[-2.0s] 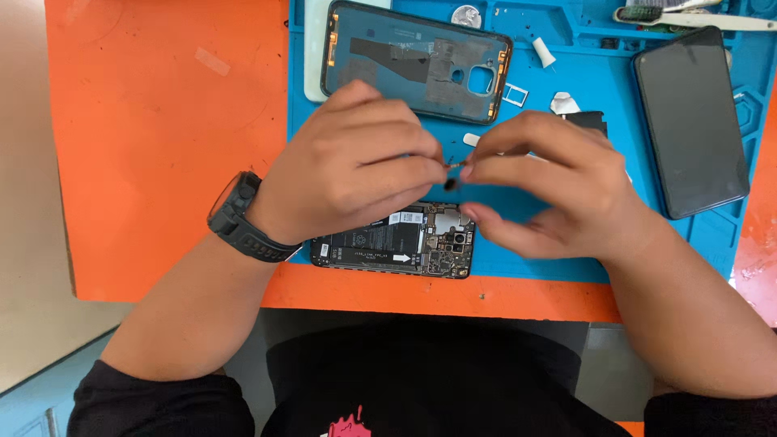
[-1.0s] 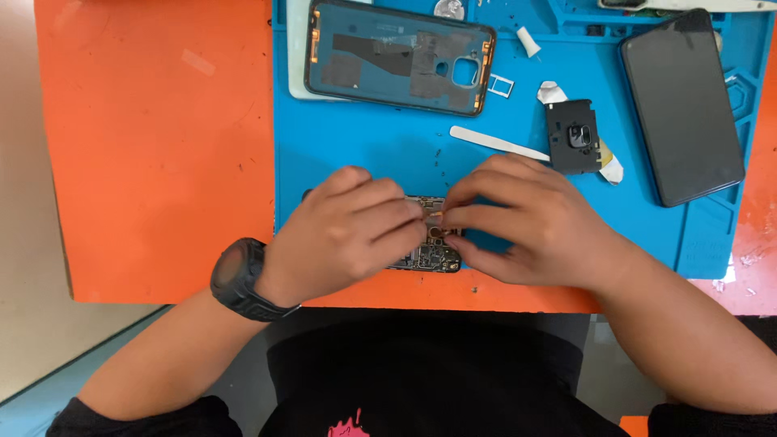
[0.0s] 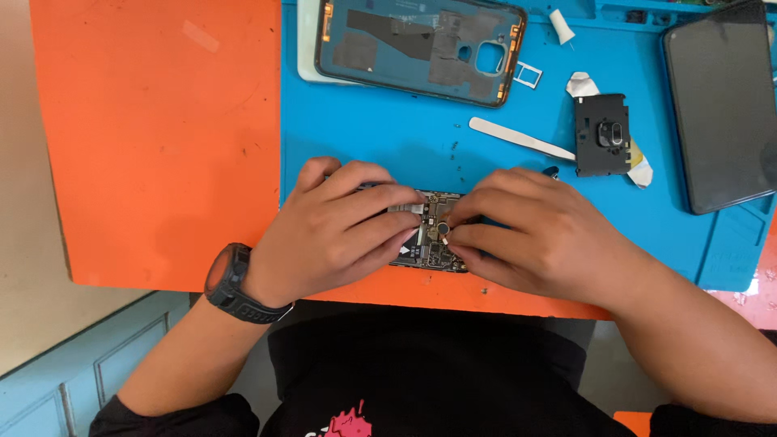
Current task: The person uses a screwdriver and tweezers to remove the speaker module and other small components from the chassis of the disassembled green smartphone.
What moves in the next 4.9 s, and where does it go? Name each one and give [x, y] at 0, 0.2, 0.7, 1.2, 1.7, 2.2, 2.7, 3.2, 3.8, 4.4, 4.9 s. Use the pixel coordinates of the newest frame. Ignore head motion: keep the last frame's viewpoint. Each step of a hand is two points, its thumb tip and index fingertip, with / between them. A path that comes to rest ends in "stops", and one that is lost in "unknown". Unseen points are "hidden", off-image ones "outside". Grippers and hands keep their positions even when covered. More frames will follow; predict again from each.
opened smartphone chassis: [406, 233] [406, 233] [406, 233] [395, 229] [422, 209] [418, 222] [418, 200] stops
round sensor with orange flex cable: [443, 228] [438, 225] [436, 227] [443, 214] [464, 192] [464, 192] [464, 192] [464, 192] [455, 203] [472, 194] [479, 175]
left hand: [413, 225]/[415, 215] [410, 226]/[413, 224] [412, 226]/[409, 224] [420, 270]/[425, 205] [419, 263]/[452, 173] [417, 265]/[440, 197] [422, 252]/[442, 182] [424, 254]/[458, 174] [430, 262]/[454, 168] [468, 210]/[482, 170] [470, 198]/[478, 172]
right hand: [449, 256]/[449, 240] [453, 256]/[444, 233] [436, 261]/[442, 237] [444, 234]/[441, 226] [476, 191]/[494, 164] [481, 191]/[463, 180] [543, 124]/[544, 113] [467, 235]/[496, 197] [469, 225]/[462, 206] [482, 222]/[479, 206] [489, 201]/[480, 191]

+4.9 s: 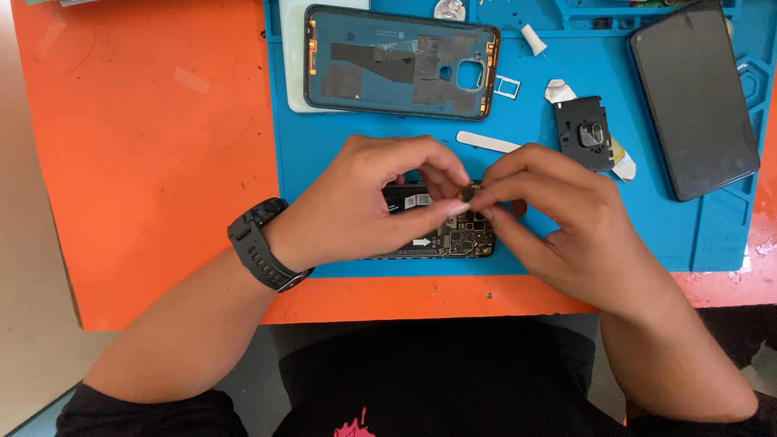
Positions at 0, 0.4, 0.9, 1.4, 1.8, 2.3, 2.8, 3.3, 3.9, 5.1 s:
round sensor with orange flex cable: [469, 194] [477, 182] [474, 203] [457, 210] [448, 219] [447, 219] [447, 220] [438, 228] [442, 226] [451, 223]
left hand: [463, 212]/[468, 186] [465, 195]/[465, 168] [457, 190]/[460, 166] [456, 208]/[463, 198] [443, 215]/[460, 205] [443, 214]/[452, 211] [441, 217]/[450, 206] [432, 218]/[443, 223] [436, 219]/[453, 216] [451, 222]/[455, 210]
right hand: [481, 211]/[471, 203] [482, 200]/[496, 160] [495, 194]/[472, 194] [470, 211]/[467, 201] [493, 260]/[473, 242] [484, 254]/[454, 233] [477, 253]/[454, 234] [482, 257]/[453, 234] [477, 261]/[459, 239] [466, 269]/[461, 247]

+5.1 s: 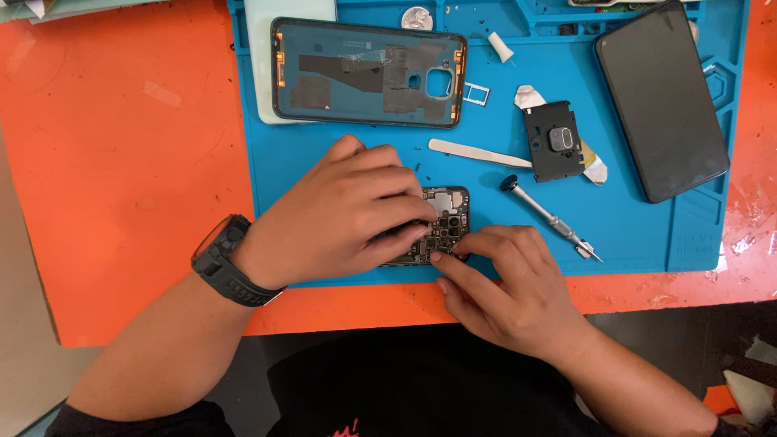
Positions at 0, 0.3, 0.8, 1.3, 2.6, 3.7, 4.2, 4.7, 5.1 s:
black motherboard cover with camera lens: [555, 141] [555, 141] [555, 141] [555, 141] [444, 225] stops
left hand: [424, 230]/[429, 217] [423, 223]/[436, 210] [426, 228]/[437, 220] [416, 280]/[437, 204] [418, 229]/[422, 223] [417, 225]/[422, 221] [417, 222]/[417, 220] [423, 264]/[410, 219] [423, 285]/[413, 222]
right hand: [443, 276]/[436, 254] [447, 273]/[443, 251] [451, 272]/[457, 249] [530, 172]/[588, 127] [435, 270]/[445, 235] [446, 258]/[439, 235] [445, 259]/[440, 236] [463, 289]/[458, 259] [469, 297]/[460, 265]

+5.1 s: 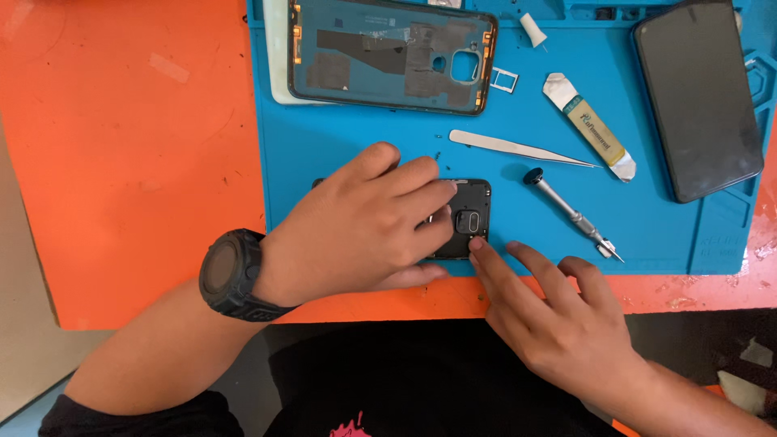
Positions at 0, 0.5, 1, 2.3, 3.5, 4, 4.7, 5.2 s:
silver precision screwdriver: [574, 214] [574, 214] [574, 214] outside [682, 57] [658, 184] [648, 198] [633, 184]
left hand: [439, 278]/[433, 213] [444, 279]/[464, 215] [444, 277]/[456, 217] [418, 149]/[416, 139] [430, 133]/[428, 128] [448, 179]/[440, 149] [443, 186]/[436, 145] [445, 204]/[434, 120]
right hand: [486, 292]/[478, 259] [483, 289]/[463, 257] [510, 258]/[478, 212] outside [608, 68]/outside [582, 199]/[598, 144] [569, 203]/[570, 168] [562, 196]/[566, 155]

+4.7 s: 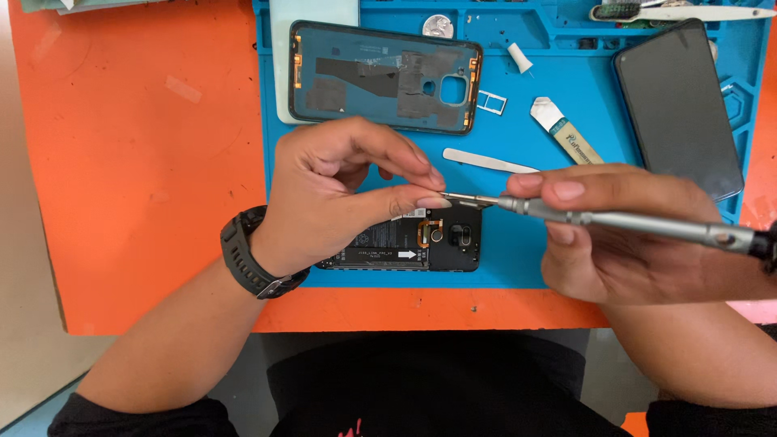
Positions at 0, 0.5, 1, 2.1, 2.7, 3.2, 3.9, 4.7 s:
silver precision screwdriver: [619, 220] [607, 206] [548, 199] [472, 196] [468, 198] [477, 201] [466, 206] [582, 131]
left hand: [431, 205]/[425, 169] [433, 223]/[423, 147] [425, 271]/[428, 216] [423, 288]/[423, 217] [422, 283]/[426, 214] [423, 286]/[426, 212] [421, 287]/[422, 214] [415, 199]/[421, 186]
right hand: [551, 223]/[550, 190] [545, 215]/[548, 178] [519, 203]/[626, 198] [465, 219]/[493, 199] [462, 213]/[494, 194] [448, 218]/[511, 190] [448, 222]/[489, 204] [529, 142]/[662, 97]

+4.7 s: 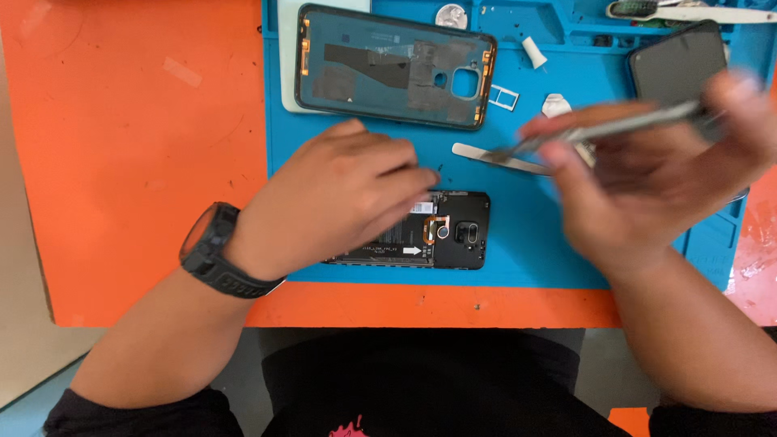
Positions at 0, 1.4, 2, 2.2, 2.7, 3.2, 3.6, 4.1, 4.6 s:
silver precision screwdriver: [607, 129] [605, 142] [638, 231] [638, 235] [635, 235] [633, 240] [628, 239] [636, 252] [634, 250]
left hand: [423, 194]/[429, 181] [440, 159]/[439, 156] [464, 213]/[439, 184] [464, 212]/[437, 186] [461, 208]/[431, 178] [456, 205]/[424, 169] [457, 198]/[421, 169] [456, 209]/[414, 171] [455, 208]/[418, 174]
right hand: [544, 139]/[700, 95] [545, 154]/[704, 119] [572, 241]/[582, 204] [555, 232]/[564, 206] [564, 234]/[573, 206] [570, 238]/[581, 214] [562, 245]/[571, 207] [575, 255]/[592, 219] [570, 256]/[579, 220]

